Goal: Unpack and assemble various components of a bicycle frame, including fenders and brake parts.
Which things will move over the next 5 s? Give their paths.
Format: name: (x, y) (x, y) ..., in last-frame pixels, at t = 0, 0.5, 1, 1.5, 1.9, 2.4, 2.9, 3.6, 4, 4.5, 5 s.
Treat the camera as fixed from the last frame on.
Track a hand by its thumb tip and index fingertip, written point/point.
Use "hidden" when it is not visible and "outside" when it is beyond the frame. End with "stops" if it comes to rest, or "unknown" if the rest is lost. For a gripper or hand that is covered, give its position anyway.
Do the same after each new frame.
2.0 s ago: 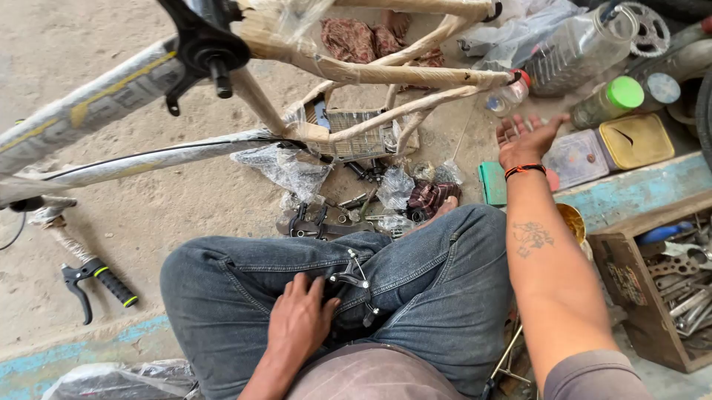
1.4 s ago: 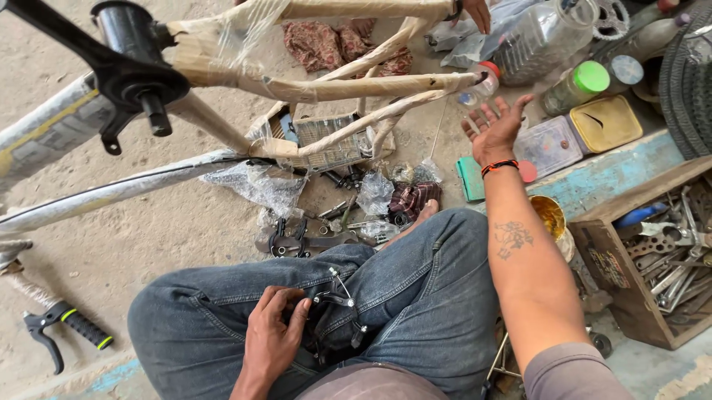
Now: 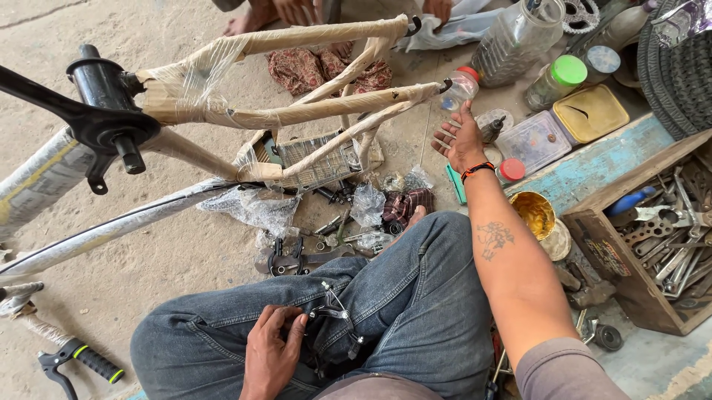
white plastic wrapping sleeve: hidden hidden (400, 117) (400, 117) (400, 117) (400, 117) (422, 77) (405, 107) outside outside outside
black brake caliper: (332, 320) (330, 325) (323, 316) (332, 323) (319, 323) (317, 319) (316, 312) (317, 339) stops
left hand: (304, 317)/(300, 313) (303, 319)/(298, 316) (301, 310)/(292, 307) (308, 319)/(301, 315) (300, 321)/(290, 319) (300, 317)/(290, 317) (300, 312)/(289, 310) (243, 330)/(213, 234) outside outside outside
right hand: (469, 101)/(453, 114) (459, 97)/(445, 108) (440, 106)/(445, 113) (407, 161)/(433, 147) (407, 173)/(422, 161) (384, 149)/(402, 123) (447, 128)/(435, 128) (531, 216)/(485, 204) (351, 269)/(314, 279) (309, 296)/(312, 275) (279, 296)/(283, 275)

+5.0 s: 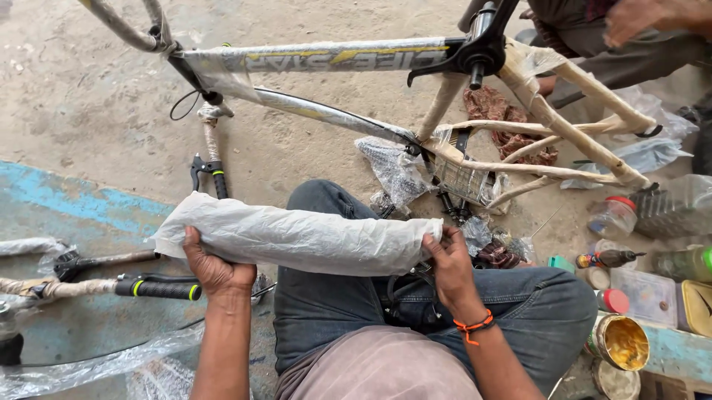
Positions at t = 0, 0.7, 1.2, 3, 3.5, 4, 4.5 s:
white plastic wrapping sleeve: (298, 239) (307, 229) (149, 243) (213, 383) (221, 346) (312, 316) hidden
black fender with metal bracket: hidden hidden (396, 241) (440, 220) (405, 239) (384, 241) (371, 245)
left hand: (188, 228)/(202, 206) (155, 223)/(174, 199) (112, 221)/(95, 203) outside/(215, 361) (208, 350)/(219, 328) (323, 353)/(320, 324) (157, 261)/(147, 243)
right hand: (428, 237)/(433, 228) (460, 222)/(451, 217) (532, 214)/(523, 211) (564, 213)/(542, 218) (533, 223)/(532, 232) (560, 227)/(527, 232) (529, 232)/(515, 223)

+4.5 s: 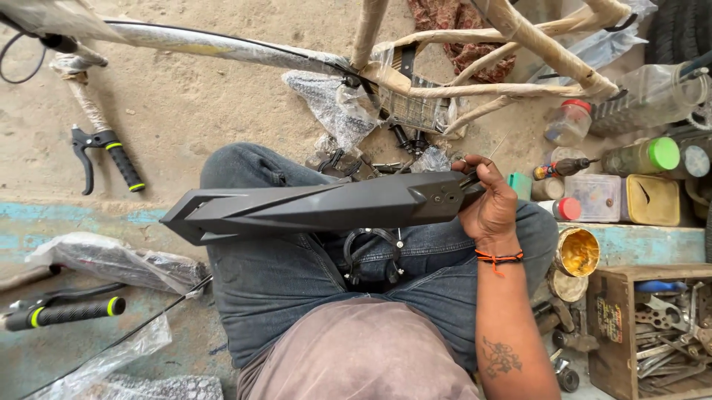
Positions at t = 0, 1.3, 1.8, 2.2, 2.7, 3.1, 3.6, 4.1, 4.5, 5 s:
white plastic wrapping sleeve: hidden outside outside outside outside (304, 195) (367, 206) outside hidden hidden
black fender with metal bracket: (317, 207) (167, 173) (166, 349) (219, 254) stops
black fender with pointed tip and clamp: hidden (346, 208) (366, 198) (342, 223) (294, 271) (334, 265) (412, 254) (565, 233) (422, 263) (419, 199)
left hand: (64, 273)/(43, 255) (126, 250)/(127, 232) (191, 374)/(202, 363) (35, 273)/outside outside (278, 254)/(268, 220) (351, 213)/(360, 196) (383, 281)/(390, 218) (346, 266)/(360, 203) (375, 201)/(416, 147)
right hand: (487, 165)/(471, 157) (462, 164)/(459, 162) (482, 160)/(475, 161) unknown

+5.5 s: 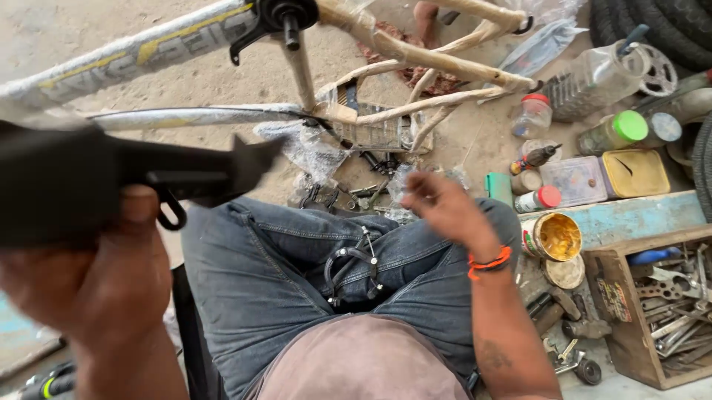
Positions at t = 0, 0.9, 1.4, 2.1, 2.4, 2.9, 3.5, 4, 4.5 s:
black fender with metal bracket: (191, 333) (191, 333) (191, 333) (191, 333) outside outside (195, 362) (221, 358) (228, 352)
black fender with pointed tip and clamp: (133, 172) (267, 208) (249, 242) (116, 231) (131, 211) stops
black brake caliper: (353, 272) (355, 277) (349, 277) (351, 281) (353, 256) (353, 271) hidden hidden hidden
left hand: (170, 197)/(115, 167) (200, 223)/(201, 210) (174, 273)/(171, 259) (56, 276)/(54, 286) (199, 301)/(170, 301) (139, 309)/(106, 272) (276, 299)/(277, 267) (323, 319)/(285, 257) (316, 319)/(284, 265)
right hand: (405, 200)/(407, 181) (347, 268)/(341, 249) (347, 269)/(344, 251) (349, 269)/(348, 253) (356, 243)/(350, 228) (352, 258)/(347, 243) (323, 249)/(308, 229) (348, 247)/(347, 250) (341, 249)/(339, 258)

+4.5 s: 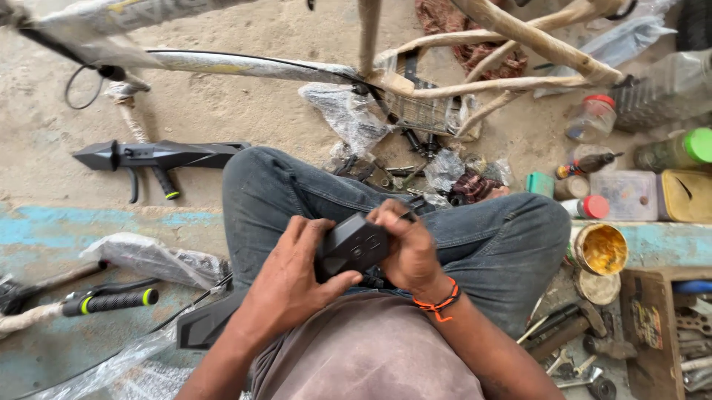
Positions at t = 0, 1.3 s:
black fender with metal bracket: (284, 283) (342, 238)
left hand: (355, 277)/(330, 219) (295, 223)/(288, 218)
right hand: (388, 215)/(384, 223) (626, 284)/(658, 290)

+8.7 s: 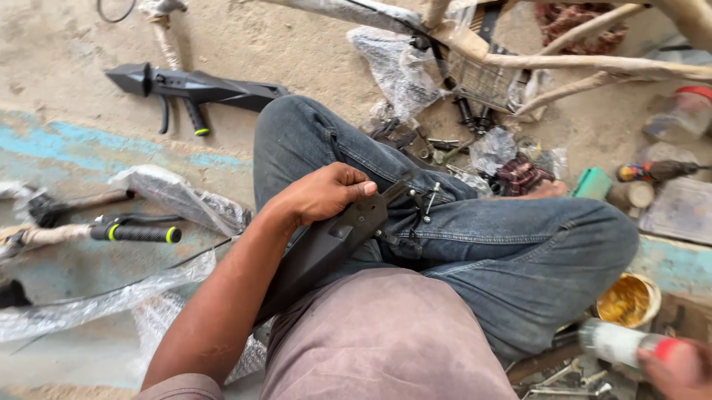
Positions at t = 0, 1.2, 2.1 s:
black fender with metal bracket: (317, 256) (271, 196) (441, 253)
small white-labelled jar with red lid: (625, 344) hidden outside
left hand: (378, 190)/(374, 203) (380, 263)/(384, 234) (565, 343)/(560, 260)
right hand: (647, 363)/(676, 350) (582, 295)/(605, 295) outside

